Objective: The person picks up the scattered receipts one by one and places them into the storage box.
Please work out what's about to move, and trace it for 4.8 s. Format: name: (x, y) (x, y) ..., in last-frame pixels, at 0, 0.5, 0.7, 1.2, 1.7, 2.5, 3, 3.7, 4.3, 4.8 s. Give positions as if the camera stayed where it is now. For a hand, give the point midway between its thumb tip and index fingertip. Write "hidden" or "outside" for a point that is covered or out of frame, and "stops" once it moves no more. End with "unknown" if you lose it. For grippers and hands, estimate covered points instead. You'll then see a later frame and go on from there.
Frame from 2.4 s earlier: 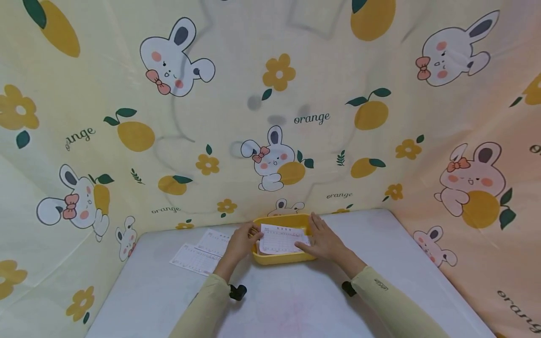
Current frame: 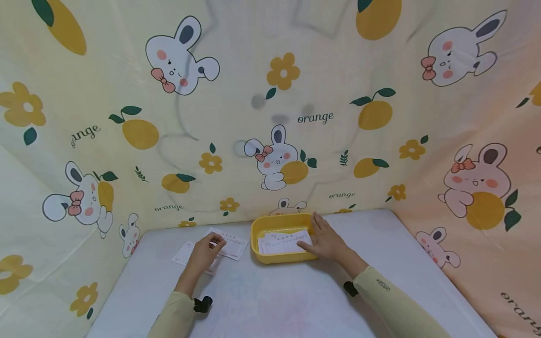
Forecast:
white paper receipt: (185, 255) (185, 255) (185, 255) (185, 255) (200, 259) (199, 260) (197, 263) (201, 268) (206, 272) (211, 267)
left hand: (229, 242) (210, 245) (204, 245) (196, 246) (191, 248) (191, 251) (191, 253) (187, 257) (190, 259) (194, 256)

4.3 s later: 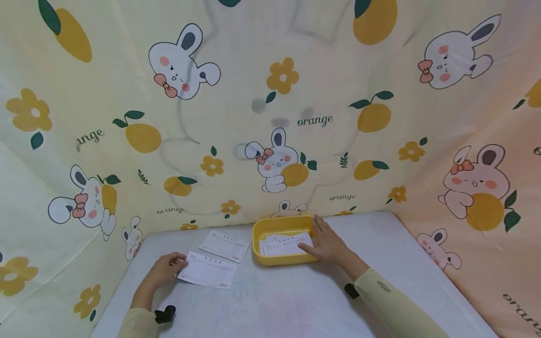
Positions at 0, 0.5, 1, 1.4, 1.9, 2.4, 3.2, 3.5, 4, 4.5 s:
white paper receipt: (207, 270) (212, 264) (219, 244) (230, 240) (242, 237) (254, 237) (268, 237) (273, 237) (279, 238) (281, 240)
left hand: (192, 261) (195, 258) (201, 249) (212, 245) (225, 240) (237, 238) (252, 235) (257, 234) (263, 233) (267, 234)

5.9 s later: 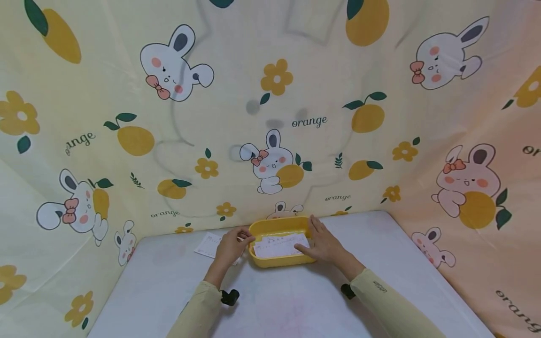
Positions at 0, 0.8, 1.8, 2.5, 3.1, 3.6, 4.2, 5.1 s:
white paper receipt: (210, 245) (210, 245) (210, 245) (223, 245) (223, 245) (222, 246) (219, 248) (214, 245)
left hand: (257, 237) (233, 242) (215, 241) (211, 245) (211, 245) (211, 246) (202, 248) (194, 245)

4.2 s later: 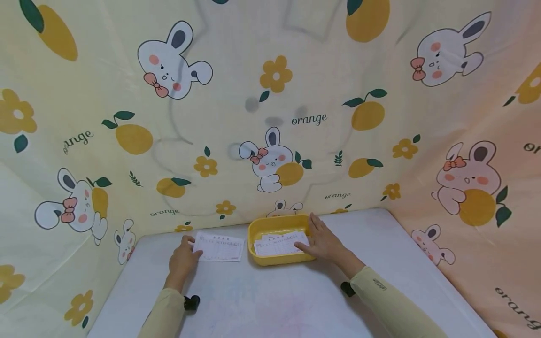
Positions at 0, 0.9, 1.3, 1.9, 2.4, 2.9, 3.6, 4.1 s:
white paper receipt: (218, 248) (214, 245) (213, 237) (228, 233) (245, 232) (262, 233) (271, 234) (275, 235)
left hand: (202, 246) (194, 244) (192, 239) (208, 234) (226, 231) (244, 231) (255, 231) (259, 232)

